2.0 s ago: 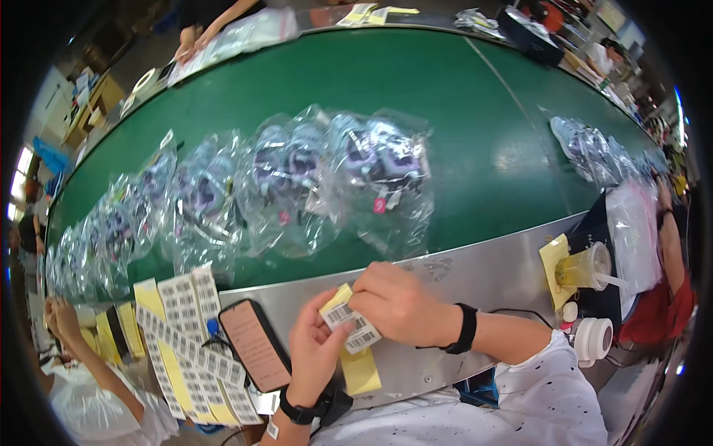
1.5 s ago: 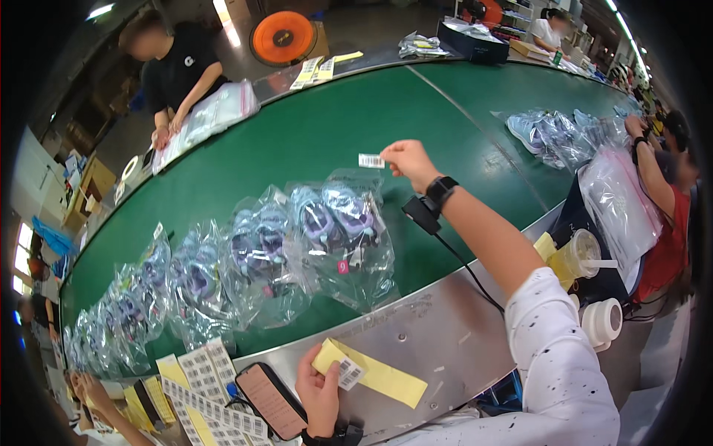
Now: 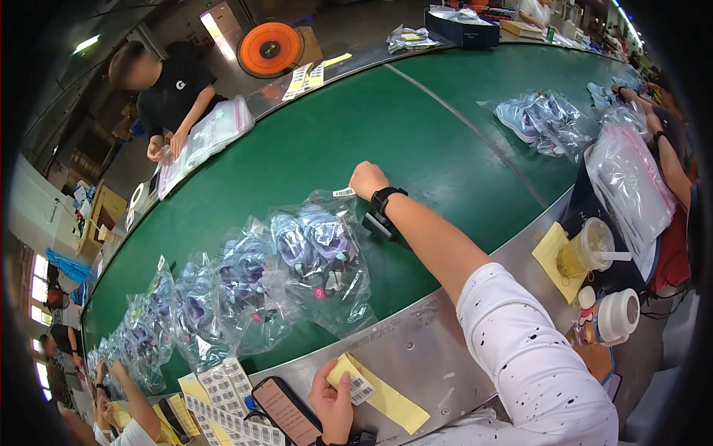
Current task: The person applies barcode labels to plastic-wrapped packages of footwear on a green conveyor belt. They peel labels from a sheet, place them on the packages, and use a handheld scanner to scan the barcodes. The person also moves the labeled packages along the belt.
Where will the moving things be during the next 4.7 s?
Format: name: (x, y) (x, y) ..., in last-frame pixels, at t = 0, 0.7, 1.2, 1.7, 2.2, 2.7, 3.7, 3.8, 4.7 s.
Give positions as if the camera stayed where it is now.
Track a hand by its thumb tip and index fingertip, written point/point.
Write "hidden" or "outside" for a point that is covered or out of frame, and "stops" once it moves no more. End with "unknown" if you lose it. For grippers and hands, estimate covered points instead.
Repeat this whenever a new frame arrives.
short yellow label backing strip: (377, 392) (372, 383) (380, 388) (381, 392) (384, 391) (386, 388) (422, 362) (422, 362) (429, 359)
bagged pair of blue shoes: (526, 118) (525, 122) (479, 152) (367, 236) stops
bagged pair of blue shoes: (563, 128) (563, 128) (563, 128) (563, 128) (563, 128) (563, 128) (563, 128) (563, 128) (548, 125)
white barcode label: (358, 384) (359, 376) (362, 366) (358, 369) (364, 368) (362, 365) (392, 178) (393, 180) (396, 184)
white barcode label: (364, 392) (364, 386) (370, 375) (371, 375) (375, 373) (381, 369) (393, 352) (394, 352) (402, 348)
left hand: (346, 376)/(334, 361) (346, 373)/(323, 355) (355, 370)/(338, 352) (352, 370)/(346, 359) (359, 368)/(352, 357) (371, 366)/(359, 348) (387, 356)/(366, 340) (388, 356)/(367, 339) (394, 352)/(369, 335)
right hand: (356, 180)/(357, 181) (486, 138)/(489, 136) (438, 174)/(438, 173) (369, 357)/(369, 351) (377, 357)/(373, 353) (385, 357)/(387, 354) (395, 176)/(392, 180) (394, 178)/(392, 180) (547, 146)/(552, 146)

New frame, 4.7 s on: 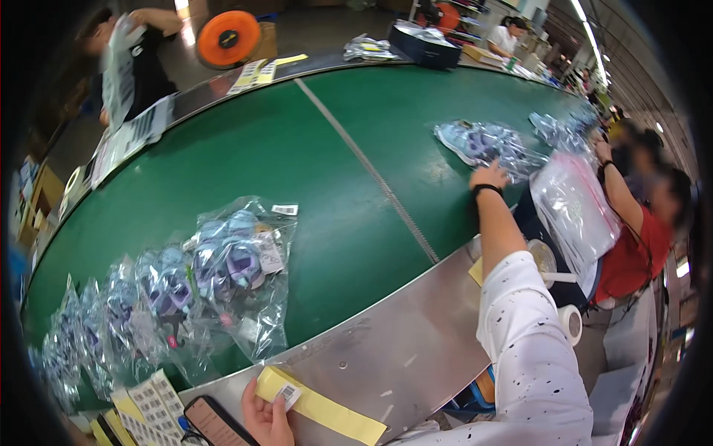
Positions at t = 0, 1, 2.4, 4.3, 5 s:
short yellow label backing strip: (319, 407) (334, 413) (328, 395) (372, 380) (376, 375)
bagged pair of blue shoes: (485, 147) (263, 268) stops
white barcode label: (289, 394) (298, 394) (322, 381) (330, 177) (311, 190)
left hand: (280, 399)/(252, 377) (285, 396)/(281, 385) (307, 388)/(308, 376) (331, 370)/(316, 353) (336, 367)/(322, 351)
right hand: (480, 170)/(486, 170) (303, 388)/(300, 381) (327, 373)/(328, 367) (341, 166)/(341, 166) (317, 183)/(315, 185)

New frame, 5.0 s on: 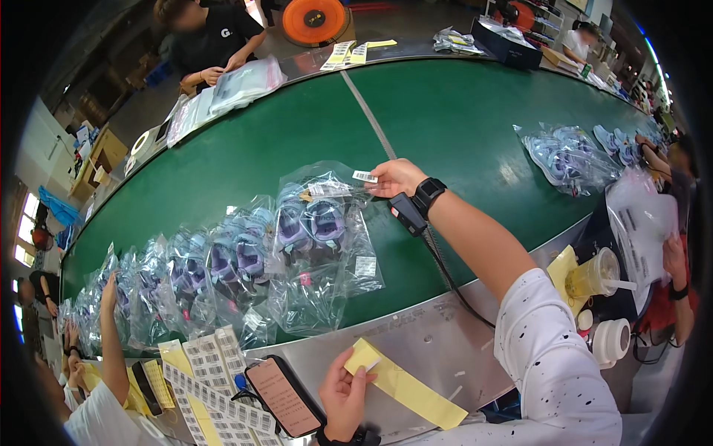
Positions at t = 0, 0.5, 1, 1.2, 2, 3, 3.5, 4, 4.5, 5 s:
short yellow label backing strip: (403, 385) (413, 385) (403, 428) outside hidden hidden hidden hidden hidden hidden
long barcode label strip: hidden hidden hidden hidden hidden (259, 418) (258, 419) outside (463, 383) (479, 368)
white barcode label: (365, 176) (288, 231) stops
left hand: (363, 368)/(353, 348) (371, 362)/(363, 342) outside/(370, 436) outside outside/(239, 438) (253, 424)/(252, 423) (261, 425)/(256, 426) outside outside/(466, 441) (435, 445)/(431, 437)
right hand: (374, 170)/(371, 173) (402, 178)/(406, 164) (466, 327)/(452, 316) (472, 326)/(459, 320) (467, 330)/(454, 328) (465, 332)/(457, 331) (463, 332)/(457, 330) (456, 335)/(448, 334) (449, 371)/(425, 367) (500, 333)/(484, 327)

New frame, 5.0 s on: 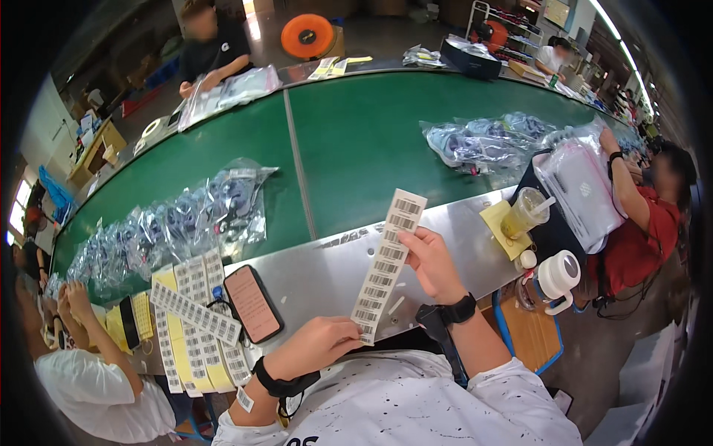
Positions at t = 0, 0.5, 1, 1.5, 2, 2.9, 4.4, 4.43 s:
long barcode label strip: (388, 265) (302, 329) (311, 343) (327, 332) (325, 304) (347, 292) (358, 297) (358, 297)
bagged pair of blue shoes: (466, 145) (466, 145) (466, 145) (466, 145) (466, 145) (368, 154) (324, 145) (324, 145)
white barcode label: (408, 205) (275, 298) (289, 326) (304, 306) (326, 261) (373, 119) (358, 142) (358, 143)
left hand: (361, 346)/(358, 339) (285, 307)/(277, 281) (299, 325)/(299, 308) (321, 313)/(322, 299) (312, 288)/(302, 266) (327, 276)/(325, 264) (340, 289)/(334, 274) (340, 289)/(334, 274)
right hand: (401, 236)/(389, 235) (303, 321)/(303, 328) (319, 341)/(318, 342) (336, 298)/(333, 292) (330, 277)/(332, 273) (365, 167)/(373, 132) (361, 143)/(364, 144) (360, 144)/(364, 145)

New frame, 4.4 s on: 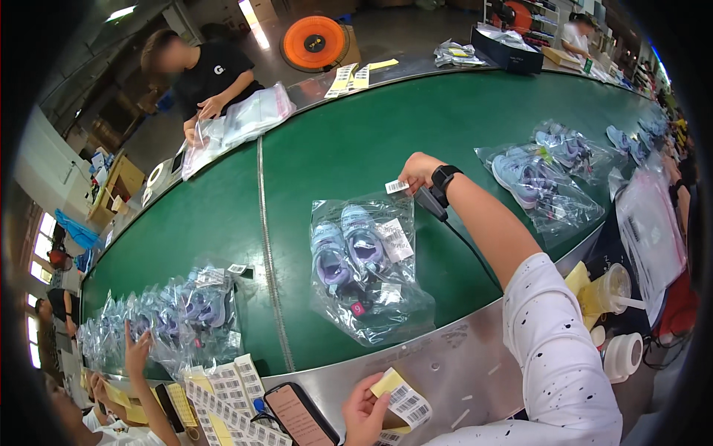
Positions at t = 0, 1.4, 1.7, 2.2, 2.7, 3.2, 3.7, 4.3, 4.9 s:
long barcode label strip: (407, 404) (404, 397) (404, 395) (372, 421) (386, 433) (398, 407) (433, 396) (431, 395) (430, 388)
bagged pair of blue shoes: (535, 187) (535, 187) (497, 187) (381, 261) stops
white barcode label: (397, 185) (327, 203) stops
white barcode label: hidden (399, 385) (398, 384) (356, 417) (383, 428) (393, 397) (390, 152) (415, 144) (405, 184)
left hand: (385, 395)/(378, 376) (382, 383)/(370, 364) (379, 385)/(370, 366) (342, 404)/(321, 389) (379, 414)/(376, 402) (380, 390)/(361, 362) (389, 377)/(375, 358) (393, 377)/(379, 358) unknown
right hand: (399, 180)/(403, 181) (466, 163)/(467, 149) (505, 185)/(516, 168) (376, 407)/(385, 403) (396, 405)/(396, 399) (408, 375)/(411, 376) (391, 174)/(401, 153) (420, 153)/(423, 148) (409, 180)/(413, 186)

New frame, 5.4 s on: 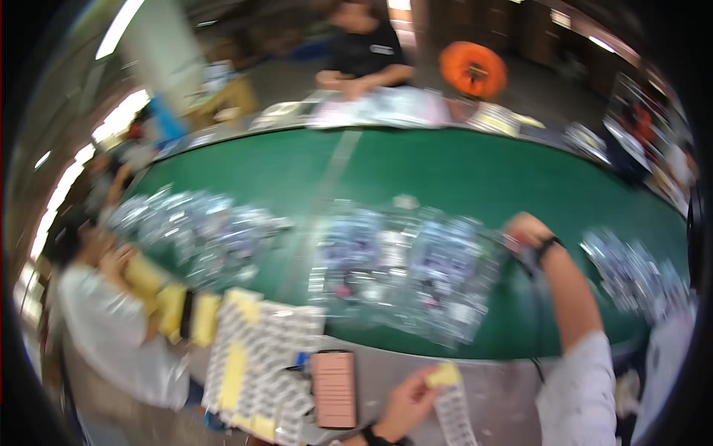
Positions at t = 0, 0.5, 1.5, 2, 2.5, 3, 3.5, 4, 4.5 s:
long barcode label strip: (452, 408) (448, 365) (456, 400) (455, 419) (456, 420) (460, 420) (448, 413) (452, 411) (454, 410)
bagged pair of blue shoes: (618, 268) (617, 268) (614, 270) (556, 254) (467, 266) stops
white barcode label: hidden hidden (451, 388) (450, 385) (448, 386) (458, 384) (521, 273) (479, 209) (481, 212)
left hand: (437, 390)/(435, 368) (446, 380)/(444, 354) (443, 387)/(439, 363) (429, 383)/(424, 359) (428, 386)/(431, 375) (434, 390)/(437, 377) (432, 389)/(427, 366) stops
right hand: (507, 236)/(508, 239) (523, 236)/(525, 226) (622, 282)/(632, 274) (526, 259)/(529, 253) (479, 331)/(482, 314) (464, 384)/(466, 379) (514, 267)/(515, 265) (474, 207)/(466, 211) (481, 211)/(485, 200)

